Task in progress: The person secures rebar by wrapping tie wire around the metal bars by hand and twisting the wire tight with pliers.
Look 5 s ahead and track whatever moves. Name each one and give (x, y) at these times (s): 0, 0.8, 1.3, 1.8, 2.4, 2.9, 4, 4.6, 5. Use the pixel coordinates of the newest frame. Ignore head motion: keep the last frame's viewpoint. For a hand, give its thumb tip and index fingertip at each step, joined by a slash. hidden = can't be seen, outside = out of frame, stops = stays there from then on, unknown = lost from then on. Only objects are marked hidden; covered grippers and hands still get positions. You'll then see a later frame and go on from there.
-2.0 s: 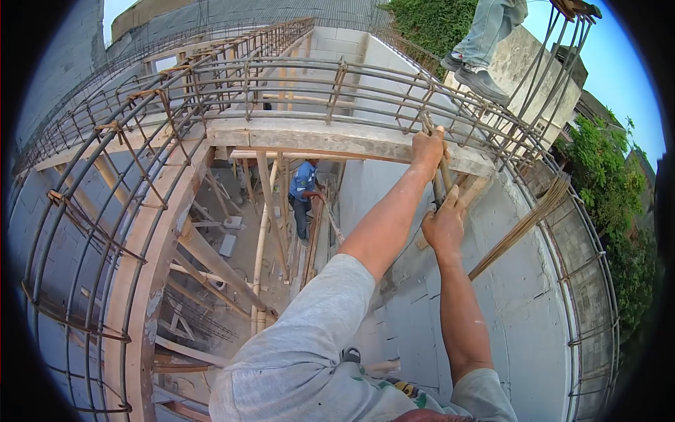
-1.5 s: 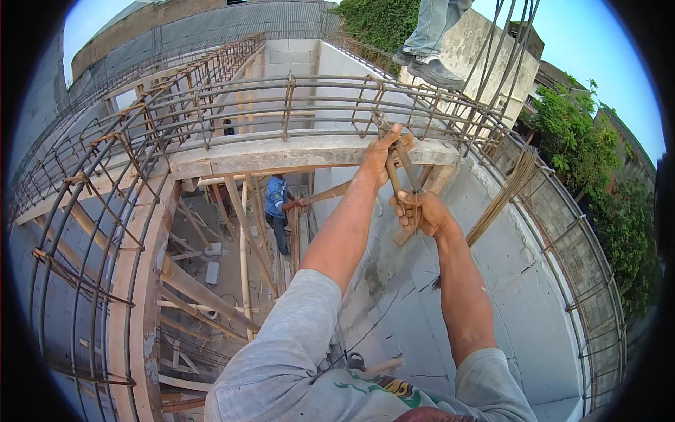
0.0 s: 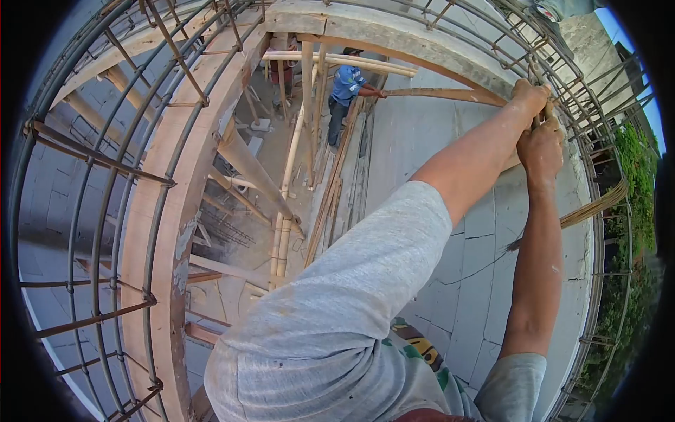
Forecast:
rusty metal pliers: (542, 103) (541, 119) (554, 112) (544, 115) (548, 114) (542, 114) (519, 108) (526, 128) (566, 142)
thin strand of tie wire: (483, 267) (509, 255) hidden hidden hidden (486, 246) (461, 233) (471, 267) (473, 220)
left hand: (543, 85)/(539, 94) (546, 77)/(543, 91) (557, 76)/(556, 85) (554, 72)/(552, 85) (550, 76)/(551, 87) (550, 72)/(551, 83) (530, 74)/(535, 85) (534, 86)/(529, 94) (568, 84)/(562, 88)
right hand: (529, 121)/(551, 121) (546, 124)/(531, 123) (541, 145)/(572, 137) (535, 135)/(534, 143) (544, 153)/(567, 143) (537, 128)/(529, 146) (519, 119)/(516, 129) (516, 150)/(506, 154) (537, 160)/(542, 156)

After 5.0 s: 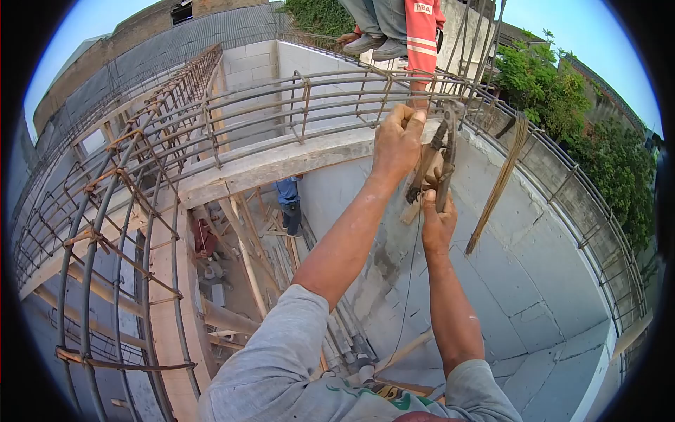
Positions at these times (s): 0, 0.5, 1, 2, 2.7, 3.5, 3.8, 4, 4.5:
rusty metal pliers: (445, 153) (507, 134) (411, 34) (396, 94) stops
thin strand of tie wire: (410, 269) (298, 168) (302, 159) (313, 154) (346, 121) (323, 116) (315, 116) stops
left hand: (417, 116)/(416, 122) (294, 67)/(285, 71) (301, 70)/(291, 74) (299, 72)/(291, 77) (289, 118)/(285, 110) (290, 109)/(289, 89) (293, 106)/(289, 85) (291, 106)/(290, 84) (292, 105)/(278, 88)
right hand: (430, 189)/(435, 179) (489, 120)/(480, 117) (398, 41)/(402, 44) (317, 112)/(328, 95) (354, 149)/(351, 134) (331, 121)/(325, 114) (320, 119)/(314, 114) stops

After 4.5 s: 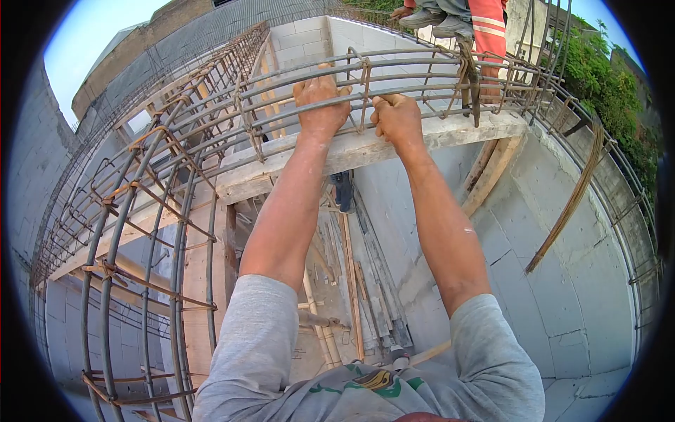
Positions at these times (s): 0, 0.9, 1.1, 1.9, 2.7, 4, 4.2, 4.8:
thin strand of tie wire: (372, 102) (368, 103) (370, 100) (364, 109) hidden (407, 211) (362, 110) (362, 113)
left hand: (348, 88)/(329, 68) (331, 77)/(321, 76) (329, 77)/(314, 76) (323, 86)/(315, 79) (325, 94)/(310, 85) (347, 104)/(338, 96) (352, 107)/(345, 98) (348, 110)/(339, 96)
right hand: (377, 101)/(373, 100) (374, 103)/(365, 105) (374, 102)/(368, 100) (371, 108)/(365, 107) (365, 105)/(359, 107) (366, 104)/(358, 88) (367, 105)/(358, 99) (369, 103)/(360, 93)

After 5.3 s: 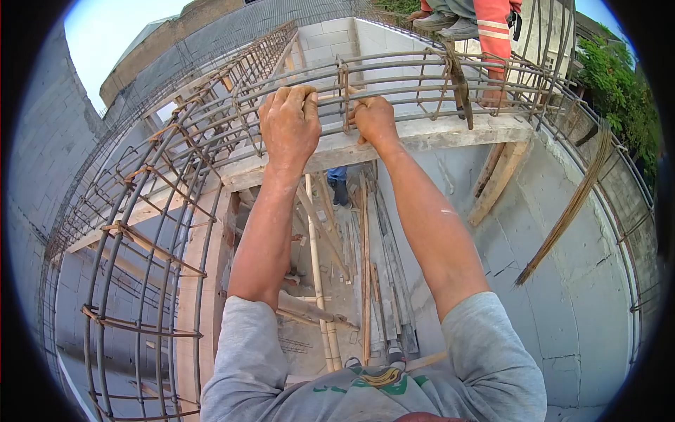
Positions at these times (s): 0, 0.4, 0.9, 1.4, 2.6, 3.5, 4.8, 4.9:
thin strand of tie wire: (353, 114) (355, 106) (353, 105) (432, 169) (427, 149) (428, 147) stops
left hand: (313, 94)/(311, 92) (349, 42)/(332, 52) (364, 53)/(339, 60) (365, 53)/(340, 63) (360, 53)/(339, 67) (358, 53)/(337, 60) (368, 53)/(343, 60) (368, 53)/(342, 59)
right hand: (357, 105)/(351, 101) (358, 110)/(354, 109) (358, 110)/(357, 107) (378, 114)/(375, 106) (357, 103)/(357, 76) (359, 108)/(358, 94) (350, 116)/(349, 118) (351, 118)/(349, 119)

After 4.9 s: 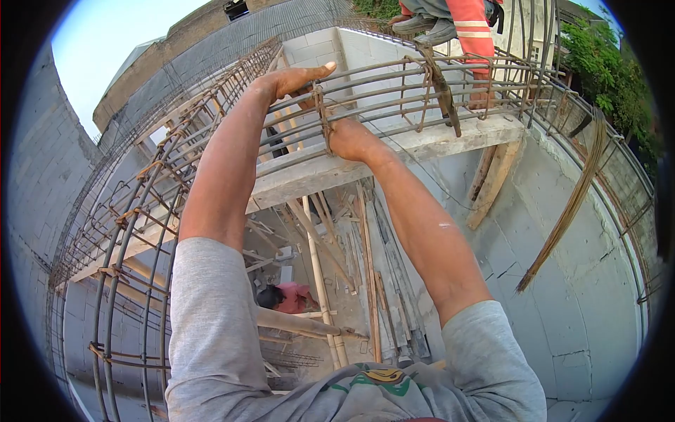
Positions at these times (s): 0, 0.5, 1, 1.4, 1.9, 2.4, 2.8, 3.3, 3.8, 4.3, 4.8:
thin strand of tie wire: (413, 156) (409, 155) (416, 154) (408, 143) (411, 138) (404, 133) (401, 132) (405, 125) (399, 132) (401, 153) (334, 142)
left hand: (342, 71)/(319, 78) (340, 70)/(318, 76) (345, 75)/(320, 82) (345, 74)/(321, 80) (345, 73)/(327, 85) (341, 74)/(328, 87) (340, 73)/(327, 89) (342, 71)/(324, 88) (340, 70)/(322, 84) (338, 72)/(322, 85) (340, 71)/(324, 97)
right hand: (333, 139)/(332, 140) (335, 143)/(334, 140) (333, 141)/(331, 139) (325, 127)/(322, 120) (326, 123)/(319, 118) (334, 139)/(333, 132) (324, 129)/(313, 114) (335, 119)/(338, 106) (333, 128)/(340, 103) (349, 131)/(350, 121) (341, 142)/(334, 139)

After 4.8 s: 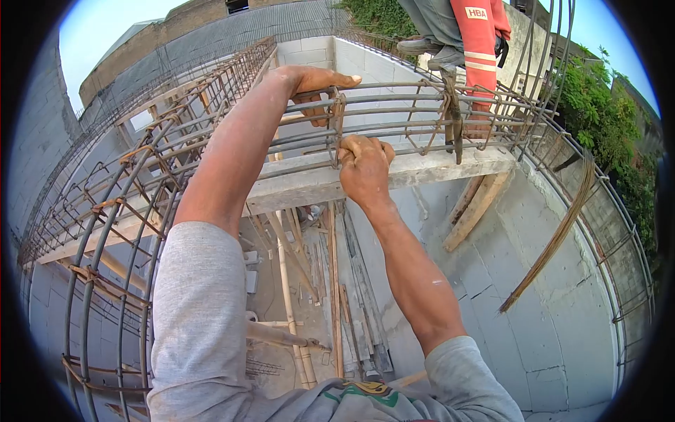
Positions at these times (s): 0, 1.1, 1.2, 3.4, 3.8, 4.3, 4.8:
rusty metal pliers: (452, 114) (452, 114) (452, 114) (452, 114) (452, 114) (454, 111) (492, 43)
thin strand of tie wire: (344, 154) (359, 216) (363, 208) hidden (340, 142) (382, 195) (372, 191)
left hand: (363, 83)/(336, 105) (363, 83)/(341, 91) (361, 82)/(336, 89) (321, 136)/(312, 137) (323, 140)/(314, 147) stops
right hand: (351, 156)/(344, 152) (331, 139)/(338, 126) (329, 138)/(333, 124) (330, 127)/(344, 119) (333, 123)/(339, 123) (445, 130)/(456, 121) (489, 57)/(494, 68)

